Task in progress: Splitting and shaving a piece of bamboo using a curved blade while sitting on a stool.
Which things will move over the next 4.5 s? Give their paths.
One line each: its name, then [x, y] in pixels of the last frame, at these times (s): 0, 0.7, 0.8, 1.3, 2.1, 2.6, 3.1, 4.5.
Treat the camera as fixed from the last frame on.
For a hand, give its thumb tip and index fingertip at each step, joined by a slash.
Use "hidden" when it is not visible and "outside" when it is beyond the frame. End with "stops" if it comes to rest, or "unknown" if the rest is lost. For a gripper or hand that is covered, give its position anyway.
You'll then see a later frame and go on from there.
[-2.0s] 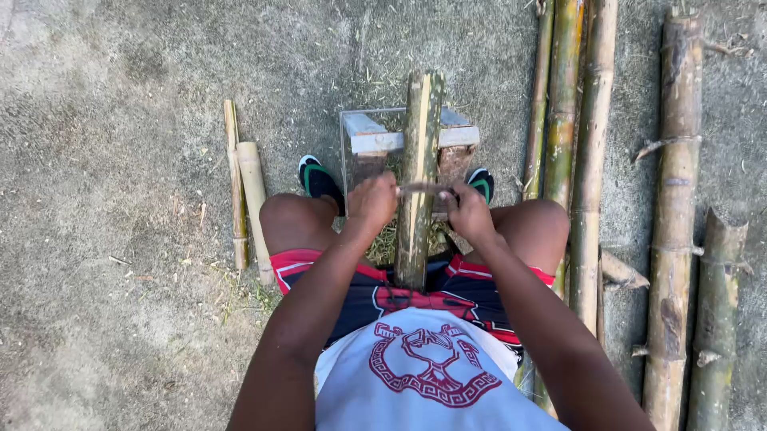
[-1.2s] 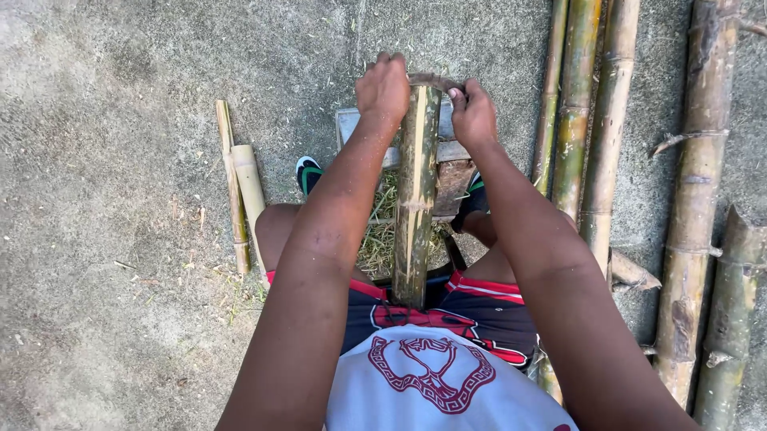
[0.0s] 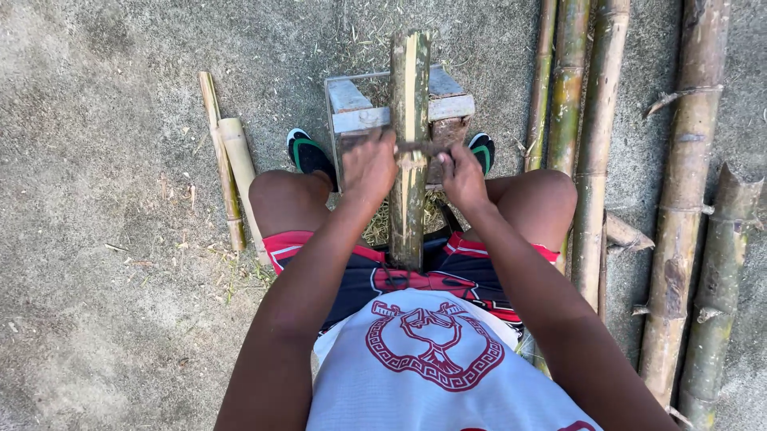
curved metal blade: [422, 147] [426, 35] [427, 27] [426, 59] [431, 147] [443, 78] [423, 70] [415, 144]
left hand: [384, 150]/[388, 141] [389, 34]/[391, 19] [389, 22]/[392, 9] [381, 57]/[389, 44] [403, 180]/[383, 163] [426, 213]/[396, 186] [386, 71]/[381, 73] [377, 141]/[372, 142]
right hand: [443, 154]/[449, 155] [446, 46]/[453, 56] [445, 39]/[453, 47] [446, 68]/[451, 77] [459, 172]/[459, 169] [460, 118]/[463, 119] [445, 84]/[458, 85] [438, 153]/[450, 146]

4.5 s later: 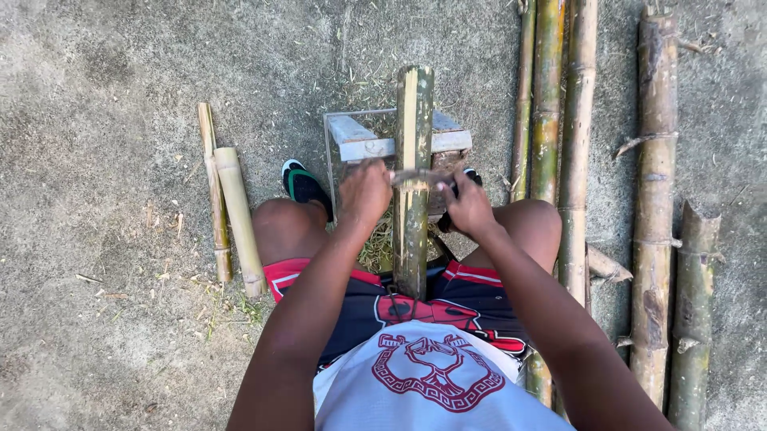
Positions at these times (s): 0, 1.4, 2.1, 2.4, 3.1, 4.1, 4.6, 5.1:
curved metal blade: [422, 176] [427, 118] [425, 159] [427, 90] [430, 98] [426, 103] [428, 68] [421, 153]
left hand: [387, 172]/[381, 173] [393, 117]/[388, 112] [388, 157]/[387, 160] [392, 86]/[388, 83] [396, 95]/[390, 83] [390, 99]/[389, 98] [395, 67]/[389, 64] [388, 154]/[384, 153]
right hand: [444, 185]/[453, 179] [444, 130]/[456, 128] [445, 162]/[453, 165] [446, 99]/[455, 103] [447, 110]/[456, 113] [447, 110]/[458, 110] [447, 77]/[458, 79] [445, 162]/[454, 165]

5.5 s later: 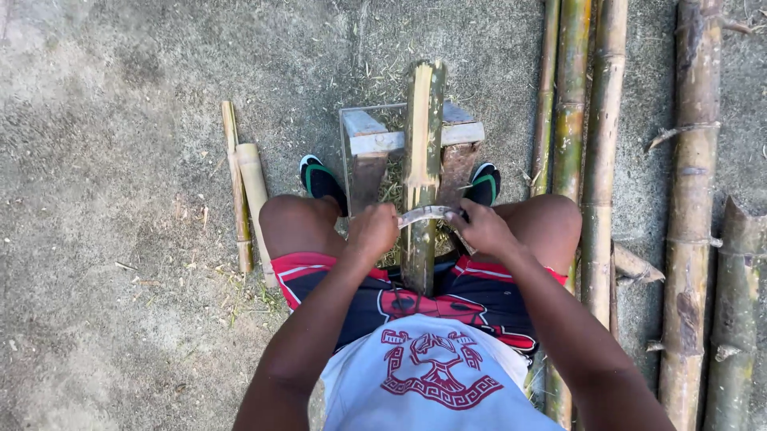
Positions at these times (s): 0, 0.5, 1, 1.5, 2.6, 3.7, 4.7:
curved metal blade: [430, 212] [431, 93] [432, 71] [427, 144] [426, 127] [428, 101] [425, 116]
left hand: [396, 215]/[393, 217] [393, 95]/[393, 85] [393, 59]/[398, 44] [396, 144]/[392, 141] [440, 233]/[393, 193] [398, 102]/[394, 105] [392, 117]/[392, 116]
right hand: [448, 214]/[459, 210] [452, 102]/[461, 106] [448, 84]/[457, 90] [447, 157]/[455, 157] [453, 145]/[457, 152] [448, 111]/[457, 119] [446, 124]/[448, 121]

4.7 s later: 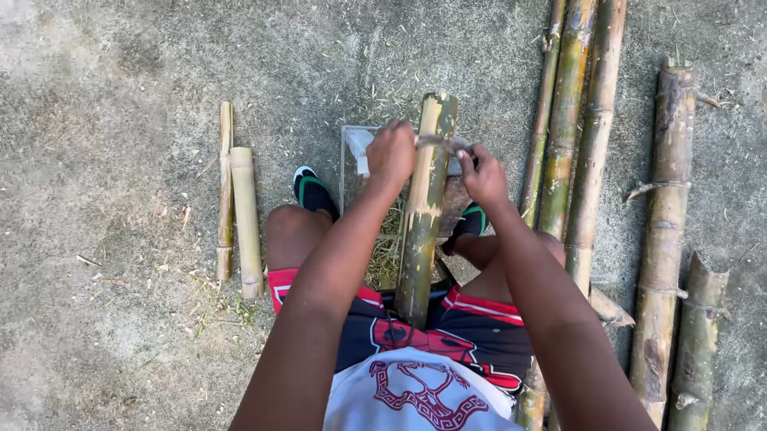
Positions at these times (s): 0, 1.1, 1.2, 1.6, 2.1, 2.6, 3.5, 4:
curved metal blade: [441, 142] [438, 146] [438, 160] [430, 238] [445, 112] [446, 127] [439, 174] [453, 102]
left hand: [408, 139]/[408, 138] [407, 144]/[402, 145] [405, 158]/[403, 157] [399, 229]/[396, 231] [412, 105]/[413, 101] [413, 122]/[410, 118] [408, 178]/[404, 170] [418, 93]/[422, 81]
right hand: [461, 153]/[461, 150] [459, 158]/[466, 164] [456, 171]/[465, 177] [449, 239]/[451, 237] [462, 124]/[470, 129] [461, 140]/[467, 150] [455, 181]/[460, 188] [467, 115]/[475, 120]

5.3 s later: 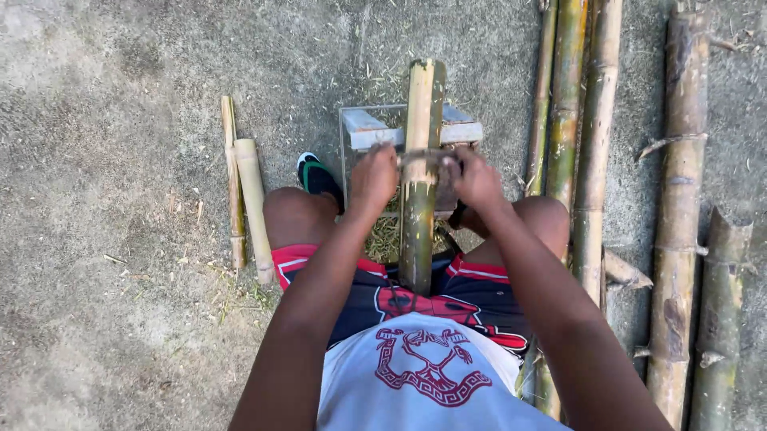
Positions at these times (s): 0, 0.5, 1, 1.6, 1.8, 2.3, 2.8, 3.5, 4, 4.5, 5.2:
curved metal blade: [427, 154] [426, 120] [421, 220] [427, 186] [425, 220] [429, 179] [429, 174] [424, 206] [423, 177] [419, 167] [420, 173]
left hand: [389, 159]/[390, 159] [391, 122]/[391, 123] [391, 219]/[386, 220] [398, 185]/[396, 185] [396, 214]/[396, 216] [399, 173]/[399, 175] [403, 168]/[397, 170] [395, 199]/[391, 199] [396, 173]/[390, 173] [389, 170]/[387, 171] [393, 169]/[385, 170]
right hand: [447, 159]/[456, 161] [448, 131]/[455, 132] [440, 224]/[449, 223] [446, 198]/[456, 200] [445, 226]/[453, 229] [446, 194]/[452, 193] [446, 186]/[455, 187] [443, 215]/[455, 219] [441, 189]/[447, 187] [437, 184]/[442, 179] [440, 183]/[448, 184]

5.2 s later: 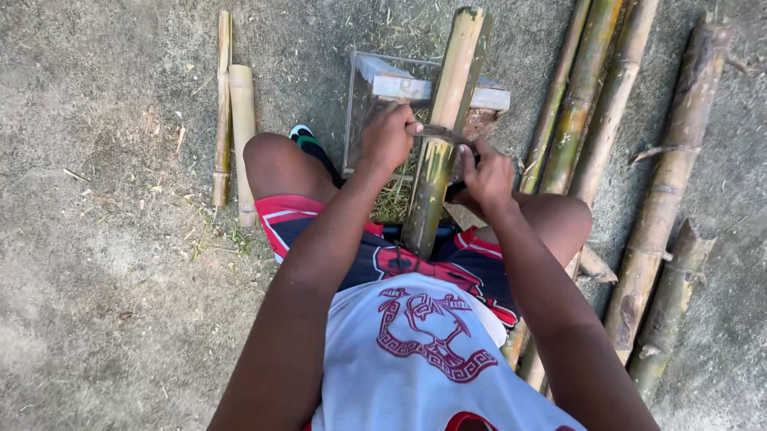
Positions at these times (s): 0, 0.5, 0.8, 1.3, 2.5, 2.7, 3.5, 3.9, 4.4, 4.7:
curved metal blade: [445, 134] [447, 140] [439, 169] [449, 135] [438, 199] [449, 135] [447, 130] [434, 189] [457, 127] [450, 148]
left hand: [419, 124]/[410, 123] [416, 132]/[410, 134] [411, 155]/[403, 160] [421, 127]/[412, 128] [407, 195]/[401, 195] [418, 130]/[411, 131] [418, 121]/[408, 120] [405, 181]/[399, 181] [429, 117]/[423, 112] [423, 138]/[416, 131]
right hand: [462, 148]/[468, 150] [465, 153]/[474, 156] [458, 181]/[466, 186] [466, 150]/[471, 153] [457, 209]/[462, 206] [468, 151]/[472, 150] [464, 141]/[471, 143] [451, 202]/[460, 206] [470, 142]/[475, 145] [463, 161]/[467, 163]

